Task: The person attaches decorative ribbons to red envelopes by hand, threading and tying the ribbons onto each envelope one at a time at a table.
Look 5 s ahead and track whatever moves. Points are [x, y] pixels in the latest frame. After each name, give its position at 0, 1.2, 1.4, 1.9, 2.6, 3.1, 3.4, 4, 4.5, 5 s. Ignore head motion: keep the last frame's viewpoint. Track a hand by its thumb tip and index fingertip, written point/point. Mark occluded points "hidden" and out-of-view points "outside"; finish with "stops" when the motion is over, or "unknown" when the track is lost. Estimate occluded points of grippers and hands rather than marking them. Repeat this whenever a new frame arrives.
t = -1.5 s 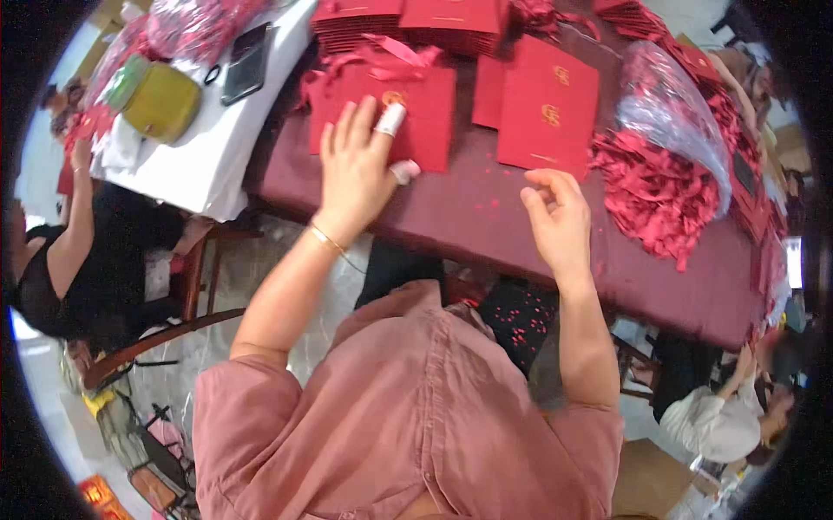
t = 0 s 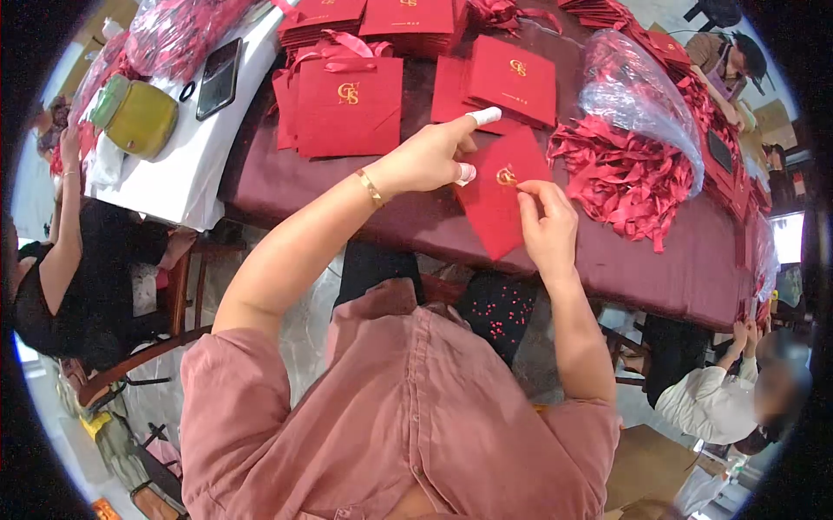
red paper gift bag with gold logo: [505, 190] [493, 219] [492, 218] [493, 219] [490, 222] [504, 221] [500, 214] [498, 220] [503, 225] [503, 225]
red satin ribbon: hidden hidden hidden hidden [541, 195] [556, 194] [493, 193] [514, 188] [531, 187] [538, 196]
left hand: [470, 174]/[492, 113] [461, 192]/[494, 135] [461, 195]/[496, 139] [460, 197]/[496, 143] [458, 200]/[489, 154] [461, 201]/[491, 159] [462, 188]/[478, 146] [461, 195]/[475, 155] [472, 178]/[472, 153] [490, 171]/[487, 142]
right hand: [525, 195]/[526, 188] [489, 188]/[495, 186] [488, 189]/[494, 187] [491, 189]/[496, 187] [485, 195]/[491, 194] [478, 193]/[483, 189] [520, 159]/[536, 154] [589, 158]/[601, 176] [587, 152]/[600, 169] [591, 156]/[595, 162]

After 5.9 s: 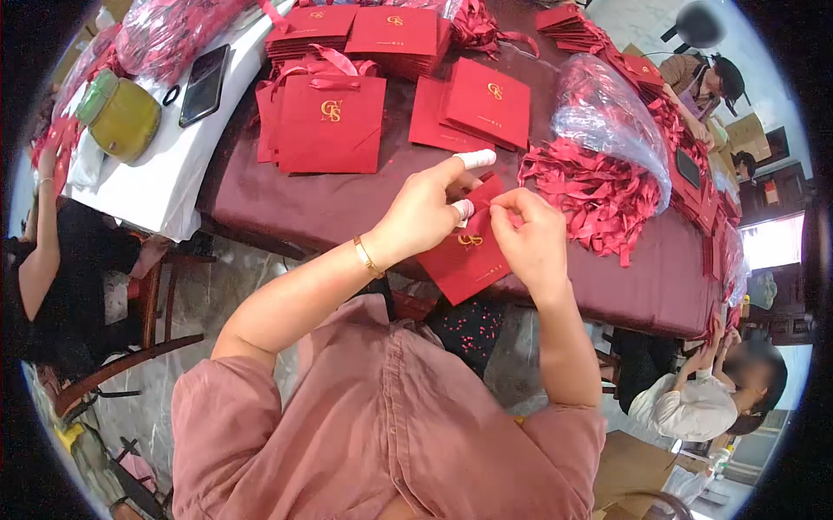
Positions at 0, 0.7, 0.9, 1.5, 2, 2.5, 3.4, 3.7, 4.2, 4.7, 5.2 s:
red paper gift bag with gold logo: [471, 247] [471, 252] [467, 256] [472, 251] [493, 229] [509, 236] [510, 228] [520, 223] [519, 231] [484, 221] [482, 225]
red satin ribbon: [482, 214] [478, 232] [473, 236] [482, 216] [496, 196] [503, 218] [502, 211] [514, 207] [430, 190] [504, 162] [499, 159]
left hand: [468, 207]/[489, 160] [470, 219]/[493, 173] [469, 220]/[491, 174] [464, 216]/[478, 166] [449, 196]/[466, 131] [438, 226]/[492, 192] [438, 251]/[509, 219] [442, 196]/[452, 152] [400, 146]/[397, 165] [429, 180]/[424, 147] [451, 199]/[469, 167]
right hand: [499, 205]/[505, 204] [497, 214]/[504, 216] [488, 217]/[500, 218] [477, 214]/[493, 207] [529, 208]/[525, 190] [547, 214]/[544, 197] [546, 215]/[544, 198] [565, 212]/[566, 198] [560, 233]/[559, 212] [479, 274]/[467, 245] [542, 193]/[544, 185]

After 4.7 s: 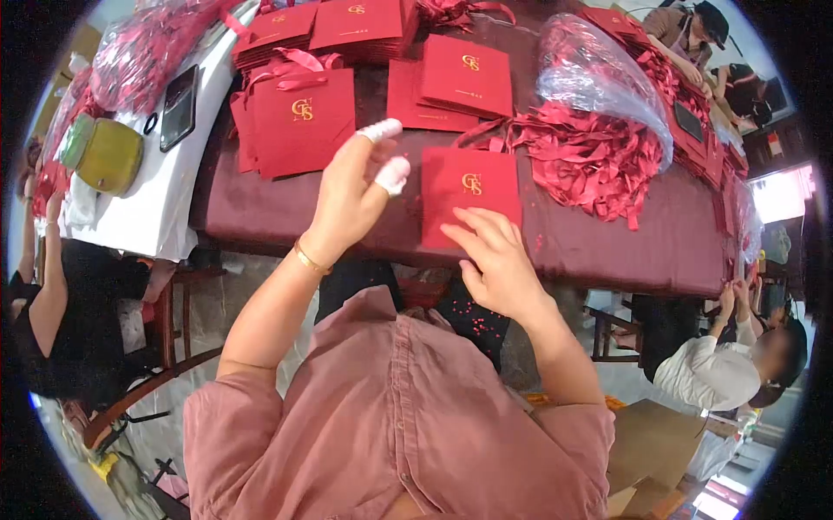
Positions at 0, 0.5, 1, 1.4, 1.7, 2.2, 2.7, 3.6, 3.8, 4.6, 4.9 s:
red paper gift bag with gold logo: [471, 198] [472, 202] [471, 209] [463, 217] [465, 218] [463, 225] [465, 218] [464, 223] [458, 233] stops
red satin ribbon: [484, 133] [481, 131] [460, 145] [459, 151] [459, 145] [468, 153] [462, 145] [460, 148] [450, 154] [454, 149] [460, 145]
red satin ribbon: hidden [542, 143] [538, 163] [526, 191] [477, 195] [515, 182] [515, 174] [460, 210] [500, 209] [511, 199] [480, 215]
left hand: [404, 164]/[396, 130] [436, 180]/[450, 144] [432, 185]/[446, 136] [427, 185]/[442, 145] [429, 192]/[441, 150] [433, 202]/[444, 155] [429, 202]/[440, 158] [426, 198]/[432, 156] [426, 198]/[425, 158] [430, 187]/[426, 152] [450, 188]/[460, 151]
right hand: [473, 255]/[455, 225] [535, 162]/[536, 152] [490, 176]/[486, 168] [447, 194]/[454, 191] [456, 187]/[463, 185] [452, 196]/[459, 193] [455, 193]/[462, 192] [454, 184]/[463, 172] [547, 144]/[560, 156] [554, 142]/[557, 146] [493, 174]/[492, 173]

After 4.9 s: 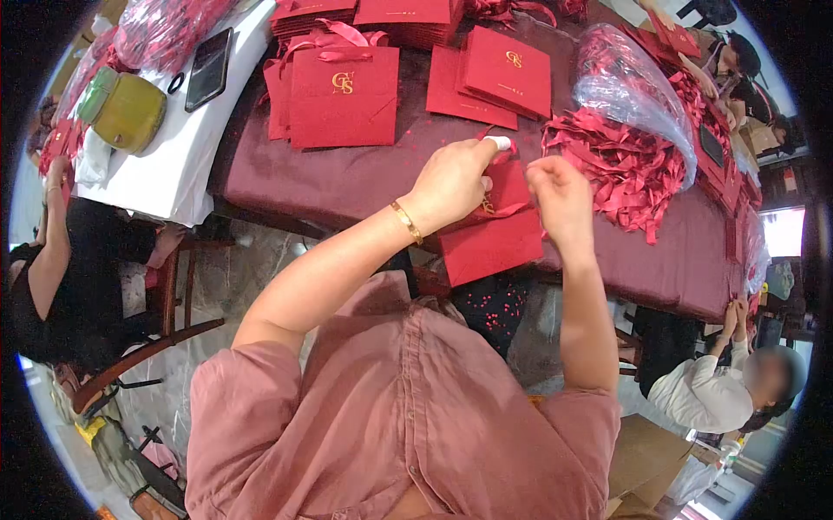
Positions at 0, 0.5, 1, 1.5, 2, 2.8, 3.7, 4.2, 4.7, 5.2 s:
red paper gift bag with gold logo: [489, 222] [489, 226] [493, 239] [510, 184] [524, 220] [527, 211] [559, 207] [449, 133] [349, 122] [341, 122]
red satin ribbon: [501, 138] [510, 159] [494, 173] [478, 188] [460, 203] [460, 163] [466, 181] [414, 72] [345, 67] [330, 66]
red satin ribbon: [513, 209] [500, 223] [495, 231] [511, 152] [524, 203] [517, 186] [471, 155] [427, 75] [361, 70] [342, 74]
left hand: [487, 179]/[500, 144] [491, 188]/[510, 148] [493, 195]/[515, 159] [471, 150]/[472, 105] [453, 186]/[479, 176] [459, 228]/[508, 211] [434, 135]/[431, 142] [401, 120]/[359, 52] [380, 127]/[361, 79] [467, 117]/[429, 71]
right hand: [530, 171]/[528, 170] [519, 181]/[528, 182] [510, 186]/[517, 189] [555, 177]/[549, 163] [559, 197]/[555, 178] [563, 195]/[562, 176] [596, 208]/[598, 187] [501, 189]/[494, 181] [547, 142]/[551, 131] [502, 87]/[542, 81]

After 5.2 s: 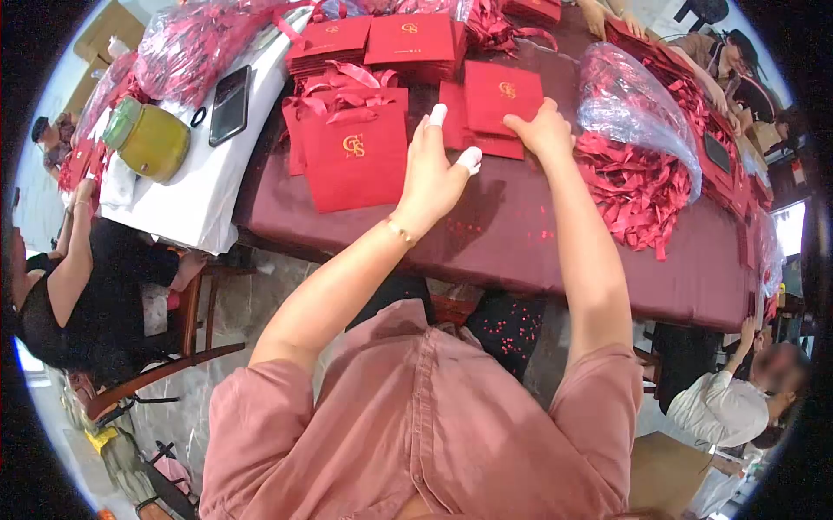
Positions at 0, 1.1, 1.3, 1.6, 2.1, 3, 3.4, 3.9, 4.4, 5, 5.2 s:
red paper gift bag with gold logo: [502, 100] [511, 183] [511, 190] [510, 199] [506, 239] [503, 242] [510, 245] [509, 252] [501, 244] stops
small stack of flat red gift bags: [501, 105] [500, 157] stops
red satin ribbon: hidden hidden hidden [581, 190] [575, 205] [570, 213] [570, 219] [571, 212] [539, 252] [544, 254] [542, 270]
left hand: [473, 151]/[436, 109] [479, 166]/[490, 127] [481, 177]/[495, 132] [483, 192]/[509, 143] [465, 209]/[490, 157] [473, 218]/[498, 170] [474, 221]/[488, 177] [478, 229]/[498, 184] [477, 218]/[481, 174] [476, 199]/[474, 160] [483, 195]/[489, 155]
right hand: [507, 118]/[545, 108] [563, 206]/[556, 184] [562, 205]/[565, 196] [590, 197]/[591, 196] [518, 209]/[521, 205] [497, 216]/[501, 213] [496, 217]/[500, 215] [499, 221]/[505, 219] [558, 167]/[578, 166] [594, 181]/[590, 181] [558, 192]/[554, 188]

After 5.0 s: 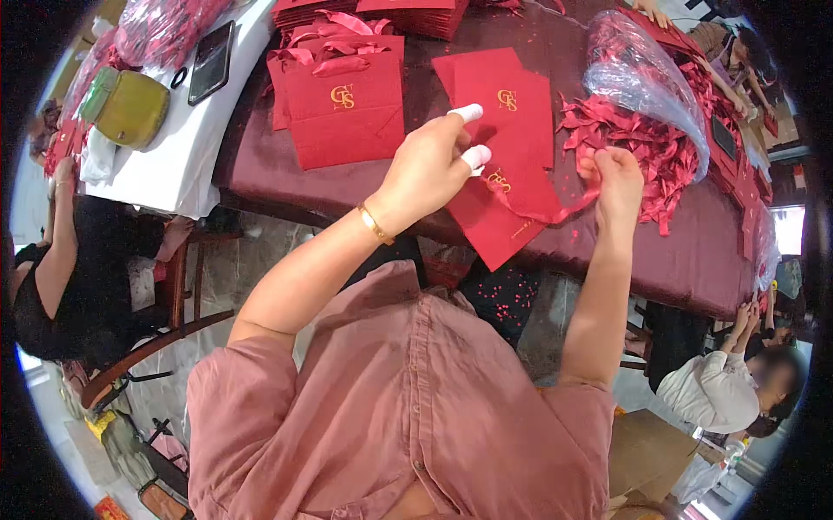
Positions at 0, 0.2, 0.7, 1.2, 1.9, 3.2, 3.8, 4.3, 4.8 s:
red paper gift bag with gold logo: [501, 201] [502, 201] [503, 209] [506, 214] [506, 213] [508, 215] [506, 215] [500, 224] [498, 234]
red satin ribbon: [547, 217] [546, 234] [533, 242] [537, 248] [538, 253] [535, 254] [532, 261] [532, 267] [522, 278]
left hand: [476, 153]/[475, 112] [484, 150]/[492, 107] [496, 167]/[518, 116] [498, 178]/[523, 120] [496, 178]/[519, 114] [498, 189]/[523, 123] [500, 184]/[526, 133] [494, 190]/[522, 142] [492, 197]/[525, 148]
right hand: [602, 145]/[598, 145] [565, 153]/[561, 148] [532, 160]/[537, 155] [541, 166]/[547, 165] [535, 169]/[539, 166] [544, 167]/[549, 163] [533, 177]/[542, 176] [530, 183]/[536, 183] [518, 183]/[522, 176]

